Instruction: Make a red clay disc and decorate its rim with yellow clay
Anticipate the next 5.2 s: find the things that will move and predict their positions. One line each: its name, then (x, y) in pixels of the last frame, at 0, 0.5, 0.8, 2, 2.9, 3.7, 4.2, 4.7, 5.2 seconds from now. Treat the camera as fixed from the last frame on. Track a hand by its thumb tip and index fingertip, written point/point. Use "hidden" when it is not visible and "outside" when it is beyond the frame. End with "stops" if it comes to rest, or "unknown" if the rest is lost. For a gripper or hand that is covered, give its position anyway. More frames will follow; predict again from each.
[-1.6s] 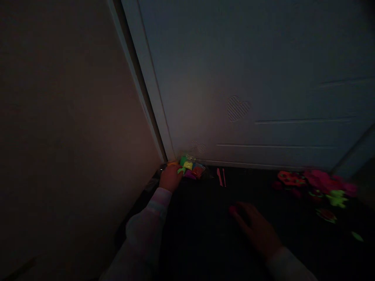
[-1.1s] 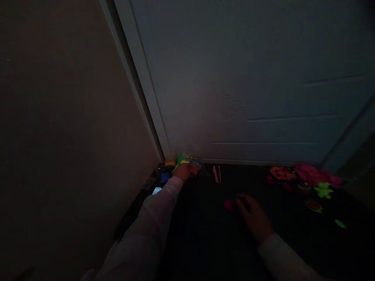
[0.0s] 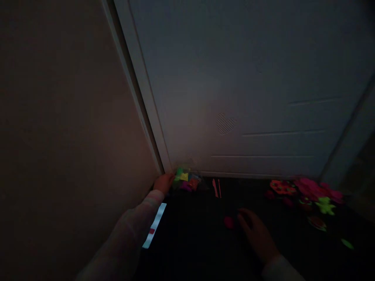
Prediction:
light green clay bag: (178, 176) (213, 213) (225, 240) (218, 238) (212, 228) (207, 222) stops
left hand: (174, 178)/(175, 179) (203, 200)/(203, 203) (219, 225)/(217, 226) (222, 252)/(222, 233) (212, 243)/(213, 244) (206, 238)/(208, 241) (204, 238)/(207, 244) (206, 236)/(207, 239) (206, 238)/(208, 243)
right hand: (239, 217)/(238, 212) (240, 217)/(237, 215) (231, 225)/(227, 222) (227, 240)/(231, 244) (214, 247)/(217, 252) (211, 240)/(208, 241) (211, 239)/(208, 240) (210, 240)/(209, 246) (210, 240)/(209, 246)

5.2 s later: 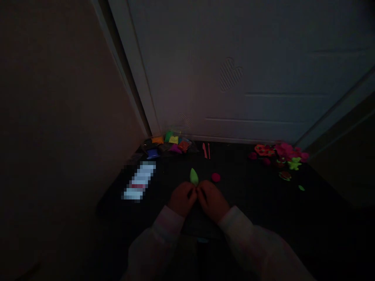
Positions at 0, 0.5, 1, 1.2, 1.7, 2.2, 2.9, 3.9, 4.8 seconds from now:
light green clay bag: (194, 177) (193, 180) (193, 178) (193, 177) (195, 189) (192, 190) (187, 187) (196, 175) (202, 172)
pinkish-red clay disc: (216, 177) (216, 177) (216, 177) (216, 177) (216, 177) (216, 177) (216, 177) (227, 165) (228, 165)
left hand: (194, 189)/(196, 192) (192, 190)/(192, 195) (189, 187)/(193, 188) (189, 188)/(192, 186) (196, 197)/(197, 180) (201, 200)/(196, 181) (194, 191)/(188, 179) (203, 181)/(197, 169) (205, 177)/(203, 167)
right hand: (199, 190)/(197, 194) (200, 190)/(198, 192) (201, 188)/(199, 188) (202, 187)/(200, 187) (202, 188)/(201, 192) (205, 184)/(202, 191) (215, 191)/(216, 205) (225, 168)/(226, 159) (209, 175)/(210, 167)

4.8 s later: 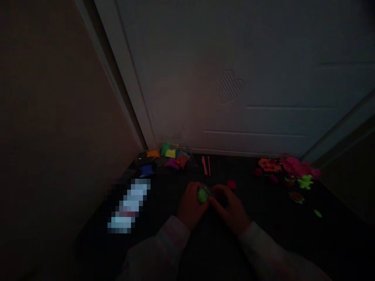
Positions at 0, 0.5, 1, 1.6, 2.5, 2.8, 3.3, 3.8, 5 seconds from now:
light green clay bag: (203, 194) (202, 196) (207, 195) (205, 205) (210, 207) (204, 200) (206, 203) (207, 200) (203, 197)
left hand: (207, 200)/(204, 189) (206, 201)/(206, 187) (209, 197)/(211, 189) (207, 193)/(208, 195) (208, 196)/(207, 198) (203, 191)/(201, 192) (204, 193)/(202, 191) (210, 200)/(207, 189) (185, 160)/(180, 162)
right hand: (211, 199)/(212, 189) (209, 201)/(208, 197) (214, 197)/(213, 194) (213, 199)/(211, 199) (212, 198)/(213, 196) (211, 194)/(211, 193) (211, 196)/(209, 197) (214, 195)/(213, 196) (214, 191)/(214, 195)

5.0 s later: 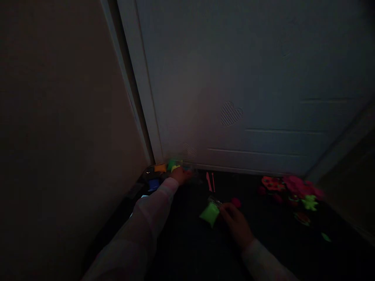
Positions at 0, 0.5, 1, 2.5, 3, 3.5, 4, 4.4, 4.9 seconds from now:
light green clay bag: (210, 213) (203, 211) (195, 197) (190, 178) stops
red-orange clay bag: (188, 176) (182, 229) (172, 232) (215, 204) (218, 206) (218, 206) (211, 203) (211, 205) (207, 204)
left hand: (191, 175)/(187, 177) (183, 230)/(182, 223) (176, 235)/(178, 225) (216, 219)/(213, 215) (214, 219)/(212, 215) (212, 217)/(212, 216) (211, 216)/(210, 215) (207, 214)/(208, 216) (208, 216)/(209, 220)
right hand: (220, 207)/(220, 211) (210, 203)/(210, 198) (198, 189)/(200, 194) (217, 216)/(216, 217) (215, 221)/(214, 222) (213, 220)/(214, 223) (215, 218)/(212, 217) (216, 213)/(215, 214) (214, 217)/(212, 216)

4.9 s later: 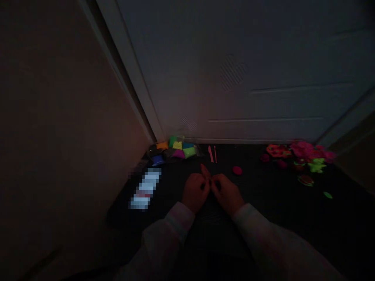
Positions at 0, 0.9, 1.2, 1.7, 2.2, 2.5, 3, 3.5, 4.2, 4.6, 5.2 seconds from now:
red-orange clay bag: (206, 173) (208, 174) (207, 179) (206, 180) (204, 180) (202, 179) (191, 177) (205, 174) (211, 178) (209, 181) (209, 183)
left hand: (207, 183)/(208, 186) (210, 185)/(209, 170) (211, 187)/(209, 174) (209, 186)/(209, 178) (203, 184)/(206, 190) (206, 179)/(207, 186) (199, 171)/(195, 182) (205, 181)/(208, 174) (209, 181)/(212, 178) (209, 181)/(208, 182) (208, 180)/(207, 178)
right hand: (213, 183)/(211, 183) (215, 176)/(213, 175) (213, 176)/(215, 174) (214, 180)/(217, 177) (218, 174)/(217, 174) (213, 179)/(211, 176) (211, 180)/(210, 179) (214, 178)/(212, 174) (213, 178)/(210, 178) (210, 183)/(211, 183) (210, 185)/(209, 181)

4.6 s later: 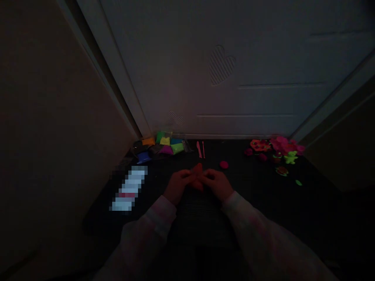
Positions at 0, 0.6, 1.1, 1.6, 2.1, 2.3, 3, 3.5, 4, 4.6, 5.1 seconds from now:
red-orange clay bag: (197, 176) (197, 178) (204, 176) (204, 175) (202, 176) (201, 178) (211, 171) (214, 172) (216, 171) stops
small red-orange clay piece: hidden hidden hidden (187, 170) (187, 169) (187, 169) (188, 169) (194, 178) (199, 183) (197, 185) (195, 187)
left hand: (197, 177)/(196, 178) (197, 175)/(195, 173) (189, 171)/(188, 170) (190, 170)/(190, 166) (200, 180)/(200, 170) (198, 177)/(199, 172) (185, 168)/(185, 163) (197, 176)/(197, 173) (202, 187)/(205, 182) (205, 202)/(205, 184) (197, 182)/(197, 169)
right hand: (198, 178)/(199, 179) (198, 180)/(198, 177) (200, 176)/(201, 174) (201, 175)/(205, 182) (202, 178)/(196, 180) (200, 178)/(199, 183) (212, 166)/(211, 160) (218, 159)/(215, 159) (217, 159)/(216, 159) (221, 157)/(218, 157) (222, 157)/(215, 157)

